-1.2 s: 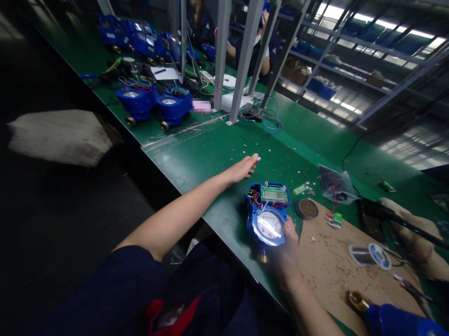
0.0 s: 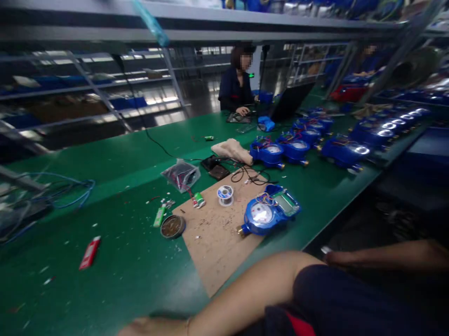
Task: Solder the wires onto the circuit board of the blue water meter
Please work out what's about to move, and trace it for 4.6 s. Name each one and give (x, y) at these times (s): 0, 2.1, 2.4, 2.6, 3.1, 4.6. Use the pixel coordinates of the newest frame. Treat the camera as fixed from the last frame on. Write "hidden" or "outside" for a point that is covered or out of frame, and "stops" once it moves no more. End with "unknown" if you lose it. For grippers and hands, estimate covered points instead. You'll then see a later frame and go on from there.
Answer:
blue water meter with exposed circuit board: (270, 211) (270, 211) (270, 211) (270, 211) (270, 211) (164, 278)

